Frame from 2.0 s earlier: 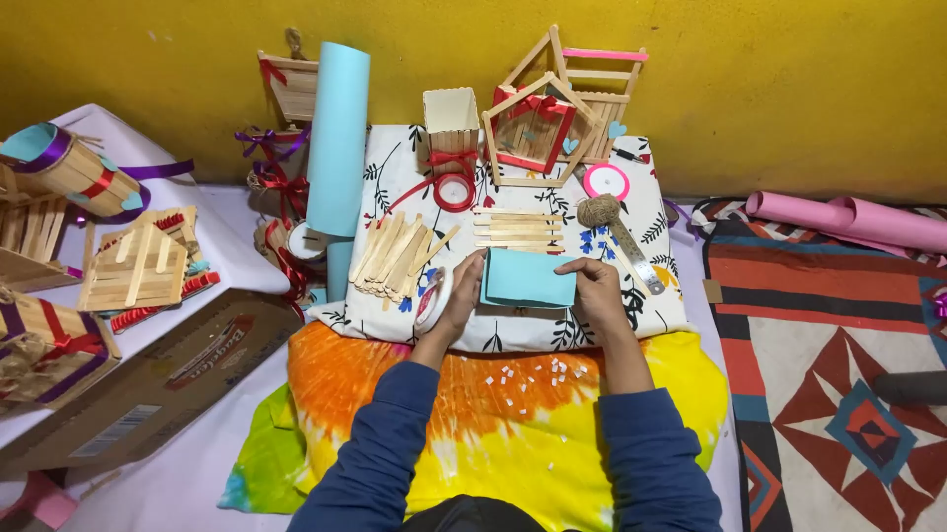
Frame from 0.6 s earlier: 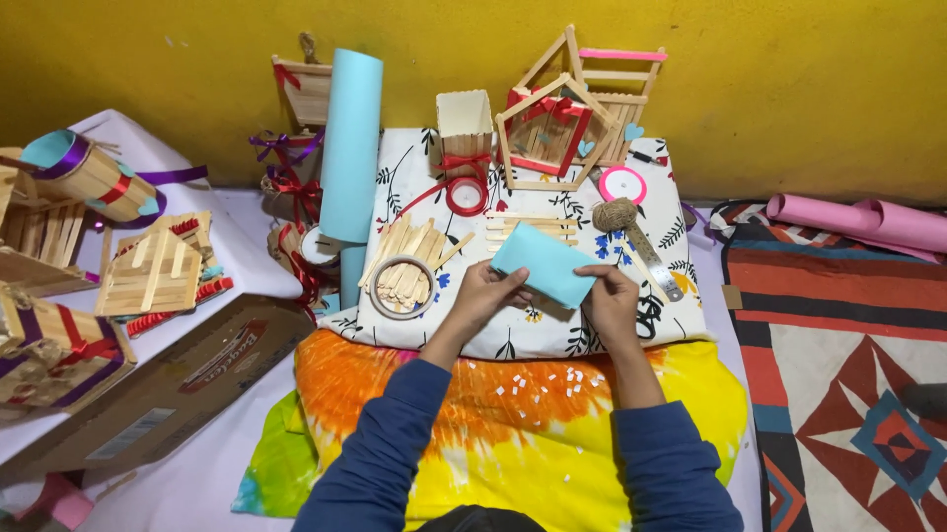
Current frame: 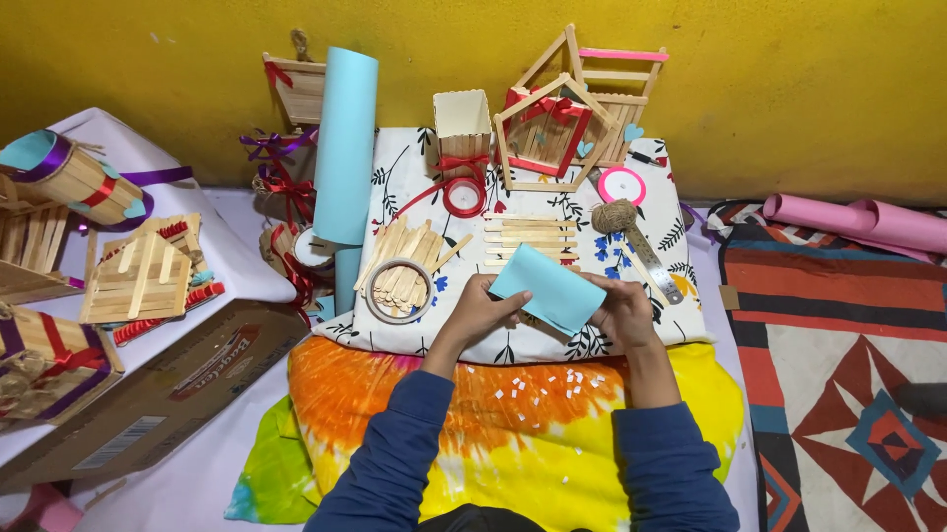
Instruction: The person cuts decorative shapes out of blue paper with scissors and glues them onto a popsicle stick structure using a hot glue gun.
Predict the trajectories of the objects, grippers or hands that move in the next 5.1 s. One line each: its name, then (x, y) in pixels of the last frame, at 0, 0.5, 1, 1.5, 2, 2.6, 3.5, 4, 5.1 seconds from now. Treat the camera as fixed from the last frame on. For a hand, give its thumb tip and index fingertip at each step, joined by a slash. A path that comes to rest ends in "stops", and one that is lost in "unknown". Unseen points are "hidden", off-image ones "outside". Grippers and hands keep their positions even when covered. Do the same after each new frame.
folded light blue paper: (547, 290) (541, 283) (545, 285) (546, 280) (548, 279) (546, 288) (541, 290) (545, 304) (531, 267)
left hand: (528, 296)/(517, 308) (521, 281)/(519, 284) (528, 285)/(526, 284) (527, 287)/(525, 283) (528, 288)/(528, 287) (525, 295)/(526, 292) (521, 289)/(521, 289) (525, 299)/(522, 299) (508, 271)/(504, 278)
right hand: (620, 280)/(575, 268) (561, 292)/(555, 281) (566, 279)/(556, 269) (560, 280)/(547, 278) (561, 278)/(554, 268) (563, 281)/(557, 267) (564, 277)/(557, 271) (572, 274)/(572, 282) (552, 283)/(547, 288)

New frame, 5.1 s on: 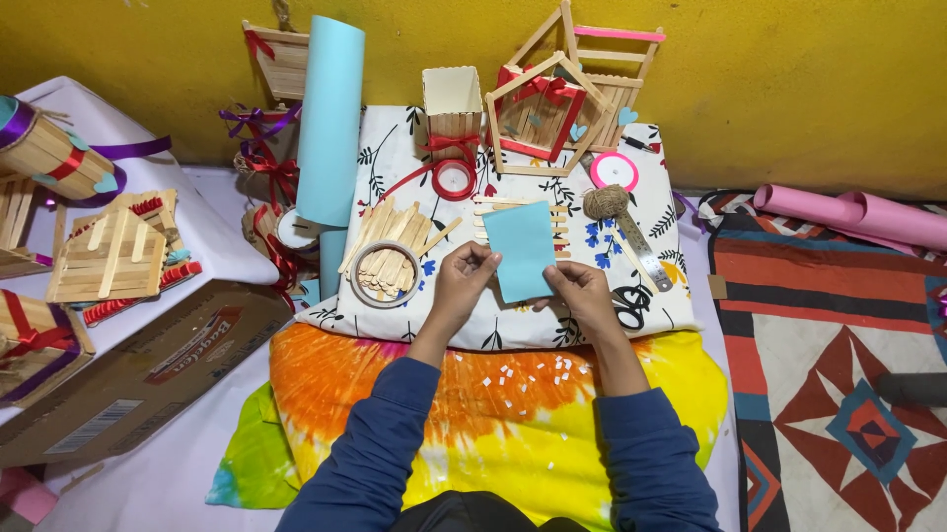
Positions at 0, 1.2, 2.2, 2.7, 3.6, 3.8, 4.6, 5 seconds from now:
folded light blue paper: (522, 251) (529, 244) (525, 245) (534, 232) (549, 240) (550, 249) (474, 213) (484, 217)
left hand: (499, 255)/(495, 262) (509, 269)/(503, 264) (525, 281)/(515, 281) (511, 265)/(509, 277) (510, 266)/(502, 269) (519, 276)/(507, 276) (473, 242)/(487, 256) (479, 248)/(476, 256)
right hand: (543, 268)/(538, 273) (528, 280)/(532, 279) (540, 266)/(539, 282) (572, 254)/(568, 268) (579, 254)/(577, 256) (553, 268)/(555, 267) (539, 265)/(542, 261) (605, 261)/(611, 254)

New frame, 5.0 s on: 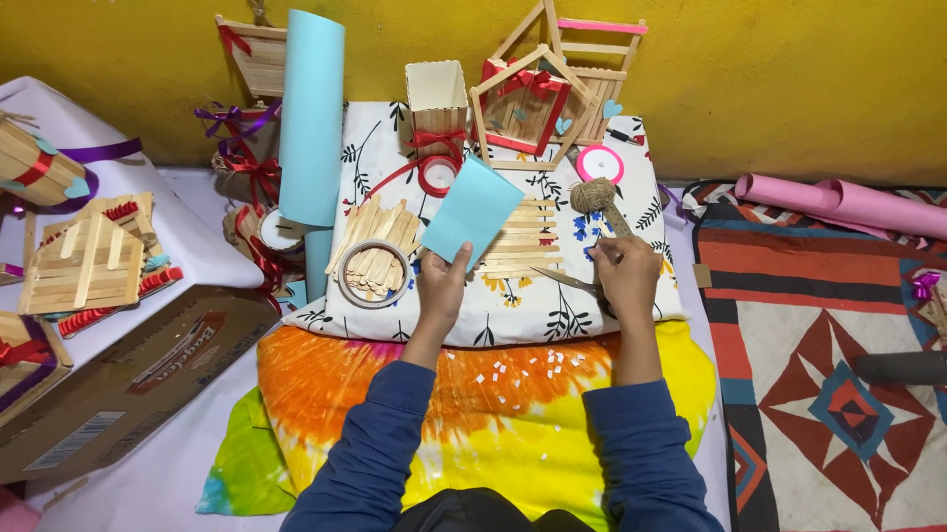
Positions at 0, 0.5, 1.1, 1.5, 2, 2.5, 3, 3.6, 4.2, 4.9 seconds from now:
folded light blue paper: (472, 213) (515, 240) (509, 238) (510, 238) (527, 235) (537, 246) (525, 237) (525, 242) (530, 235) (503, 215)
left hand: (467, 244)/(464, 252) (497, 271)/(494, 259) (499, 276)/(494, 260) (500, 276)/(494, 262) (506, 273)/(496, 270) (504, 273)/(494, 272) (509, 271)/(500, 276) (507, 275)/(502, 280) (510, 276)/(506, 278) (484, 257)/(494, 265)
right hand: (593, 255)/(599, 247) (543, 243)/(542, 258) (523, 259)/(521, 268) (542, 252)/(541, 265) (541, 253)/(540, 262) (526, 262)/(528, 274) (526, 263)/(526, 270) (553, 253)/(555, 257) (528, 263)/(530, 269) (627, 320)/(627, 305)

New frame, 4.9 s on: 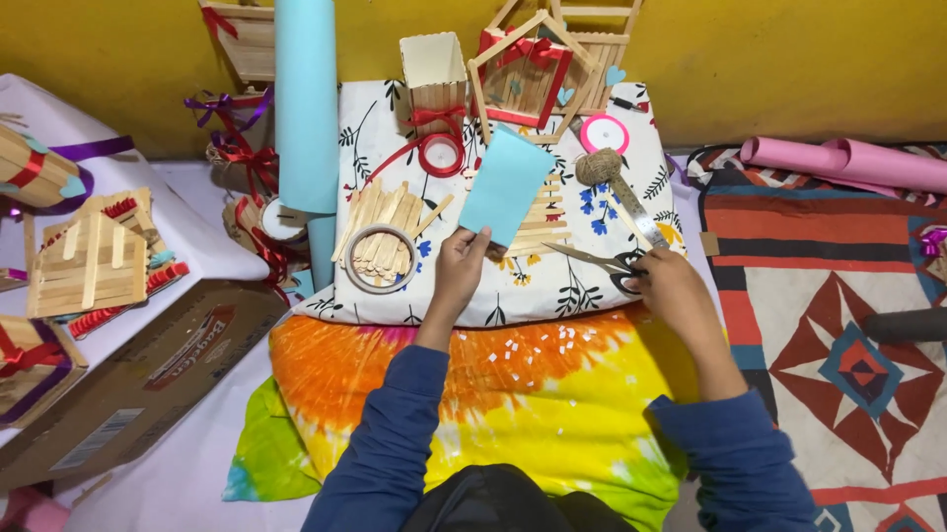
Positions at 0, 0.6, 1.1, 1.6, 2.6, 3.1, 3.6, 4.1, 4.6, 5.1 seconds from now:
folded light blue paper: (506, 185) (498, 174) (522, 183) (534, 187) (523, 188) (514, 195) (501, 202) (492, 215) (487, 235) (492, 253)
black-handled scissors: (610, 265) (554, 270) (533, 275) (539, 271) (535, 270) (533, 269) (534, 267) (538, 263) (537, 258) (542, 241)
left hand: (489, 230)/(499, 238) (492, 221)/(492, 230) (502, 236)/(500, 238) (505, 238)/(505, 238) (504, 241)/(504, 243) (506, 248)/(502, 256) (505, 229)/(501, 251) (510, 240)/(505, 258) (500, 242)/(491, 249) (504, 260)/(484, 242)
right hand: (637, 284)/(635, 269) (539, 284)/(557, 294) (528, 307)/(540, 316) (532, 308)/(543, 313) (524, 307)/(543, 318) (518, 310)/(537, 318) (517, 305)/(536, 315) (521, 304)/(525, 314) stops

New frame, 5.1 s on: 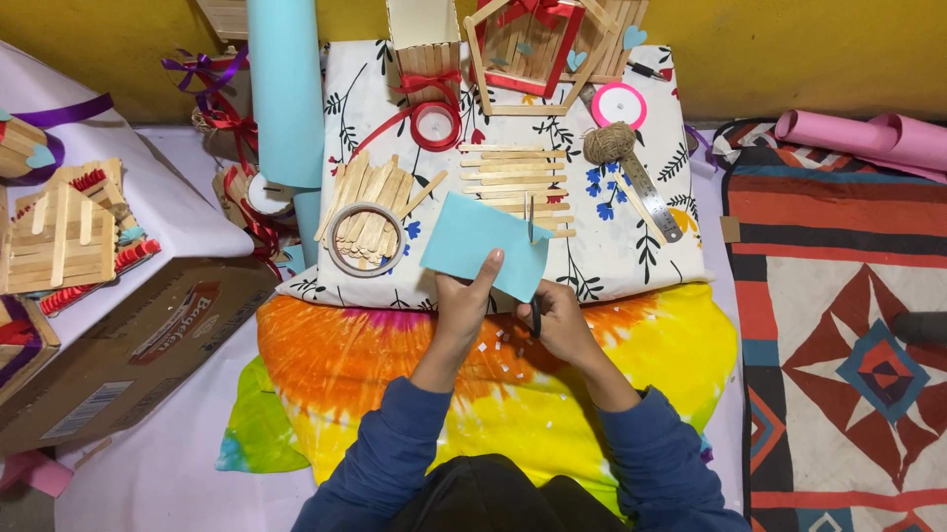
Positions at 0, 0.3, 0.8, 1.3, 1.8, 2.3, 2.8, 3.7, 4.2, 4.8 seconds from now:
folded light blue paper: (485, 247) (490, 257) (511, 265) (518, 264) (488, 275) (493, 246) stops
black-handled scissors: (533, 247) (533, 246) (543, 237) (539, 226) (579, 250) (561, 269) (527, 298) (526, 298) (522, 296) (520, 292)
left hand: (498, 256)/(478, 234) (501, 266)/(487, 245) (524, 272)/(519, 261) (525, 266)/(512, 250) (480, 285)/(477, 282) (494, 248)/(482, 276) (484, 248)/(458, 281) (489, 253)/(465, 287) (491, 251)/(470, 283) (491, 252)/(476, 282)
right hand: (509, 307)/(519, 318) (506, 308)/(521, 317) (509, 295)/(513, 304) (508, 289)/(508, 289) (545, 274)/(539, 265) (529, 300)/(536, 294) (524, 342)/(541, 338) (514, 343)/(545, 343) (515, 327)/(538, 341) (515, 324)/(532, 340)

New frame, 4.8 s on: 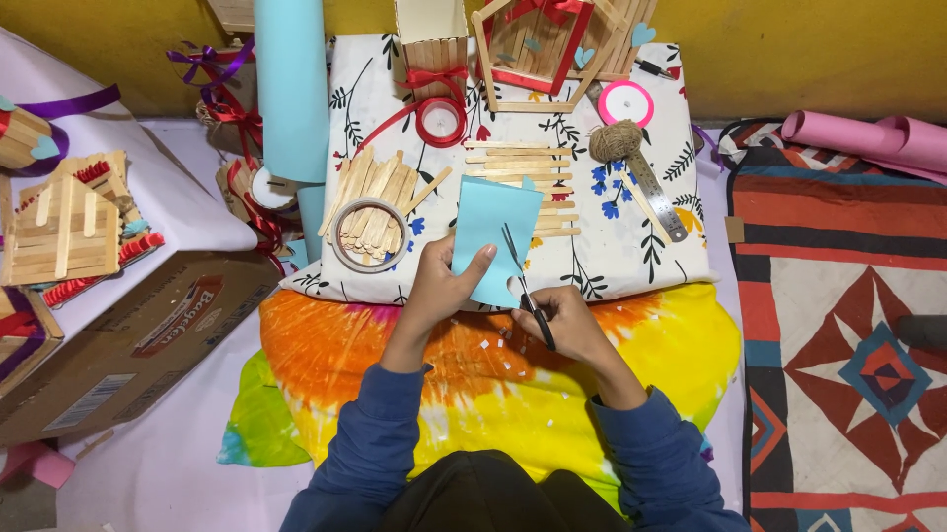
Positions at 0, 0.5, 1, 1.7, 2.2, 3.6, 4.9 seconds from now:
folded light blue paper: (494, 241) (502, 244) (493, 254) (521, 266) (526, 265) (539, 276) (504, 275)
black-handled scissors: (524, 285) (530, 266) (523, 257) (535, 245) (541, 245) (539, 248) (572, 251)
left hand: (495, 245)/(480, 275) (504, 243)/(496, 276) (491, 228)/(475, 267) (509, 257)/(517, 277) (518, 256)/(525, 270) (508, 243)/(509, 286) (505, 245)/(493, 270)
right hand: (519, 317)/(536, 334) (515, 312)/(528, 329) (515, 317)/(526, 326) (506, 306)/(522, 279) (512, 295)/(511, 296) (484, 287)/(496, 327) (540, 264)/(539, 277)

